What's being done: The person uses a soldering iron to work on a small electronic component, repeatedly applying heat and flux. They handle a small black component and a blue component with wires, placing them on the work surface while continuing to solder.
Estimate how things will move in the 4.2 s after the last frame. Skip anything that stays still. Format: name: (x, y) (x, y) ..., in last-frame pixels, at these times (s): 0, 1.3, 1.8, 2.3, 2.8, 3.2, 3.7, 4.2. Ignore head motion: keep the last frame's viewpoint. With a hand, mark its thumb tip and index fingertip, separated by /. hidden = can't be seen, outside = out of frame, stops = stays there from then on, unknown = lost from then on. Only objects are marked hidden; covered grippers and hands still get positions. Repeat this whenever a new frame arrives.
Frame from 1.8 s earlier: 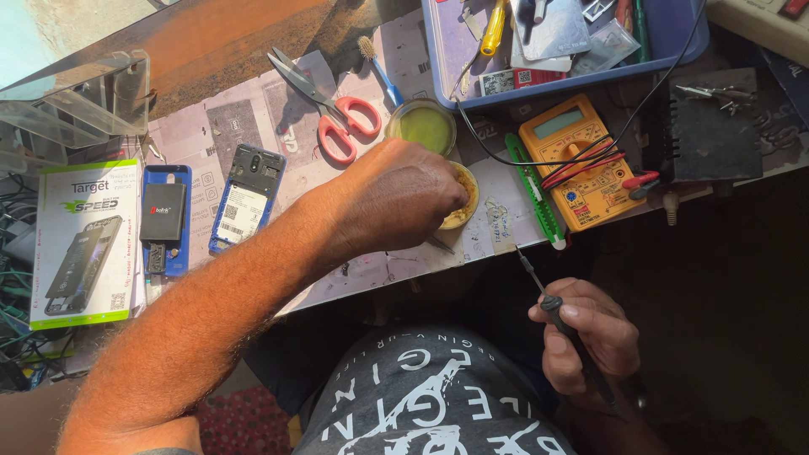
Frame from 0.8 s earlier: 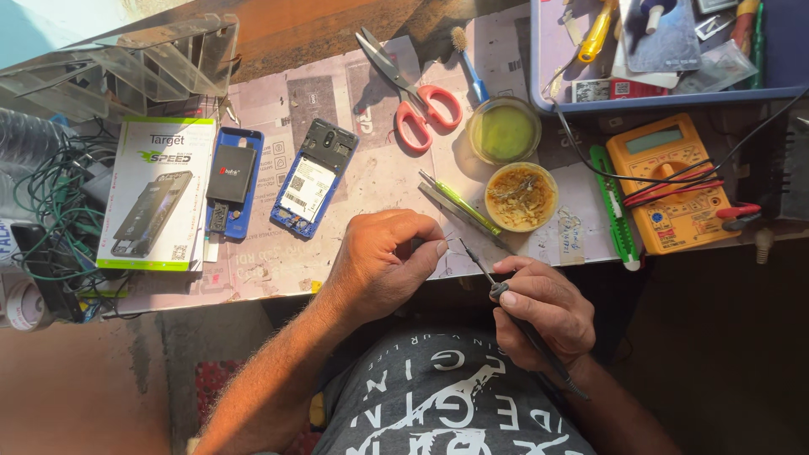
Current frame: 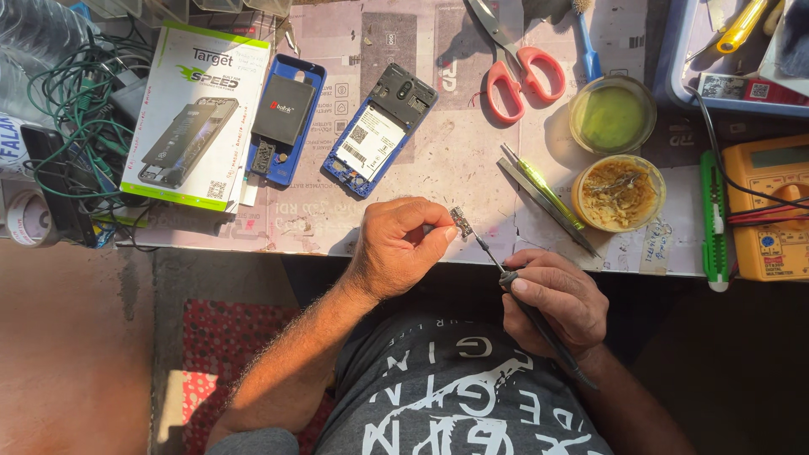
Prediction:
black soldering iron: (531, 311) (527, 309) (526, 310) (581, 325) (697, 314) (663, 290) (662, 286) (670, 294)
right hand: (505, 287)/(521, 279) (501, 288)/(514, 278) (502, 287)/(517, 278) (557, 303)/(581, 294) (668, 284)/(697, 273) (632, 261)/(654, 242) (631, 259)/(651, 240) (637, 264)/(660, 249)

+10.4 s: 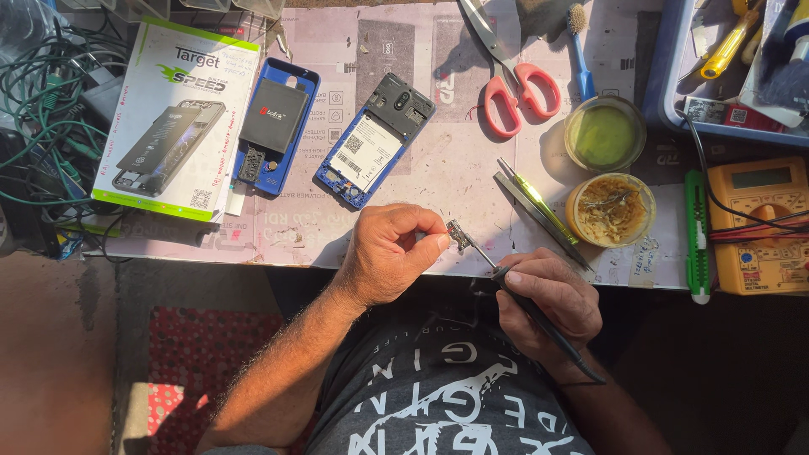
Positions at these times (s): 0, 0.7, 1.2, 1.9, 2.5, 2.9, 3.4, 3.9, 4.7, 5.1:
black soldering iron: (527, 307) (529, 310) (539, 308) (511, 275) (515, 280) (520, 285) (526, 291) (533, 288) (514, 272) (480, 254)
small blue component with wires: hidden hidden hidden hidden (400, 233) (400, 226) (414, 222) (422, 209) (436, 189) (436, 189)
left hand: (443, 241)/(442, 237) (444, 237)/(441, 235) (436, 231)/(436, 229) (411, 243)/(409, 241) (418, 244)/(415, 228) (413, 240)/(420, 217) (407, 231)/(424, 207) (433, 205)/(444, 198) (427, 251)/(423, 228) (429, 248)/(424, 236)
right hand: (496, 287)/(513, 274) (501, 289)/(514, 281) (511, 295)/(525, 276) (478, 285)/(491, 265) (479, 270)/(493, 264) (482, 273)/(500, 267) (484, 279)/(504, 271) (489, 282)/(514, 274) (479, 271)/(488, 260) (453, 247)/(454, 236)

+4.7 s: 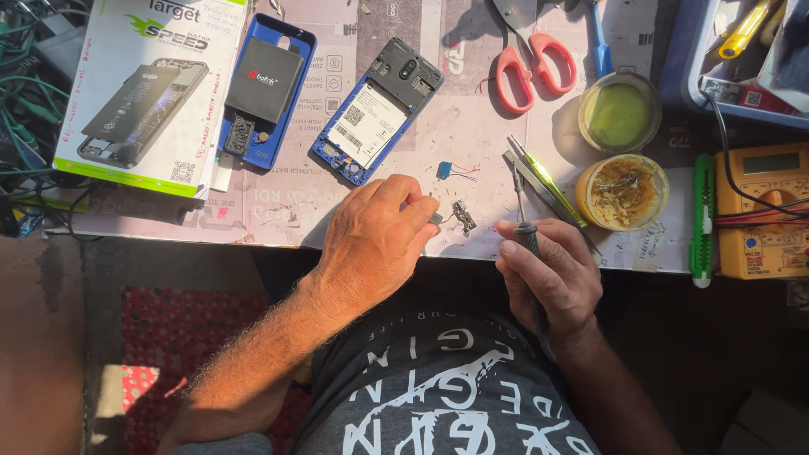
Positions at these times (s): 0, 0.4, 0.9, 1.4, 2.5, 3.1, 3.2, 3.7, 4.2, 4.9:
black soldering iron: (531, 255) (494, 237) (497, 240) (498, 240) (526, 247) (537, 299) (535, 299) (546, 296) (544, 287) (541, 288)
left hand: (435, 232)/(433, 208) (438, 229)/(434, 217) (437, 228)/(434, 219) (440, 226)/(437, 220) (443, 222)/(449, 215) (438, 222)/(448, 204) (440, 222)/(447, 203) stops
right hand: (492, 254)/(507, 243) (462, 229)/(469, 217) (465, 232)/(473, 220) (461, 231)/(476, 220) (492, 254)/(505, 231) (512, 285)/(515, 273) (513, 283)/(520, 266) (515, 280)/(518, 256) (510, 273)/(524, 250) (510, 273)/(521, 252)

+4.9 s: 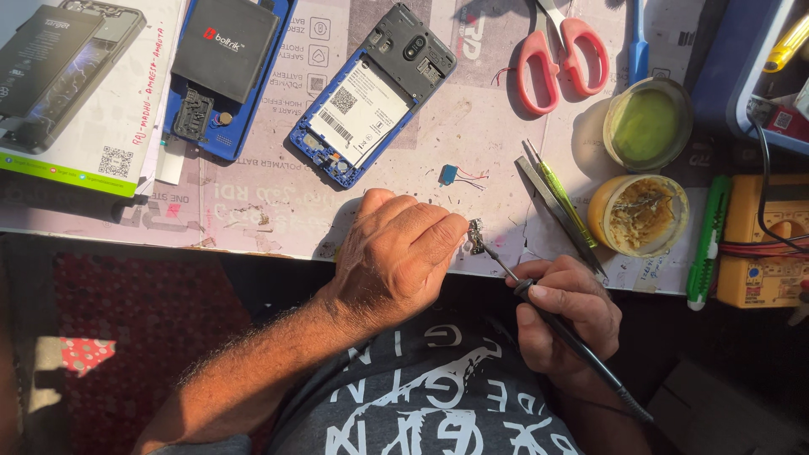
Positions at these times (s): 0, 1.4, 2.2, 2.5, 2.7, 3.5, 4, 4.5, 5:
black soldering iron: (559, 325) (574, 335) (589, 324) (646, 295) (640, 284) (576, 343) (573, 328) (570, 320) (566, 326)
small dark circuit board: (475, 236) (486, 229) (491, 234) (495, 239) (497, 240) (499, 237) stops
left hand: (454, 236)/(461, 226) (459, 236)/(469, 227) (467, 236)/(467, 238) (470, 238)/(474, 241) (470, 241)/(477, 238) (471, 233)/(470, 239) (472, 236)/(476, 234) (471, 236)/(475, 233) (471, 238)/(479, 228)
right hand: (522, 301)/(541, 285) (538, 311)/(563, 296) (549, 301)/(570, 284) (662, 302)/(643, 293) (675, 294)/(651, 289) (537, 307)/(552, 302) (536, 301)/(555, 284) stops

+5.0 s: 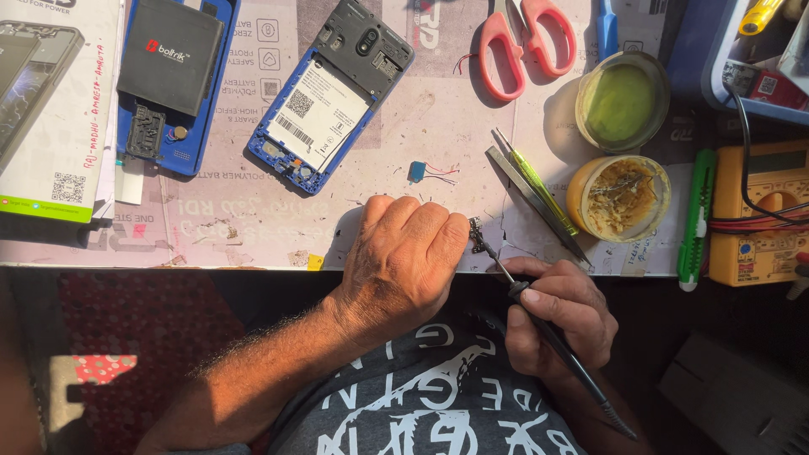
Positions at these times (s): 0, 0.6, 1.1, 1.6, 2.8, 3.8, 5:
black soldering iron: (550, 331) (555, 324) (554, 321) (560, 319) (563, 321) (571, 316) (562, 317)
right hand: (516, 302)/(533, 289) (517, 298)/(533, 282) (517, 295)/(531, 281) (525, 292)/(535, 277) (526, 290)/(533, 274) (531, 291)/(543, 272) (524, 292)/(533, 273)

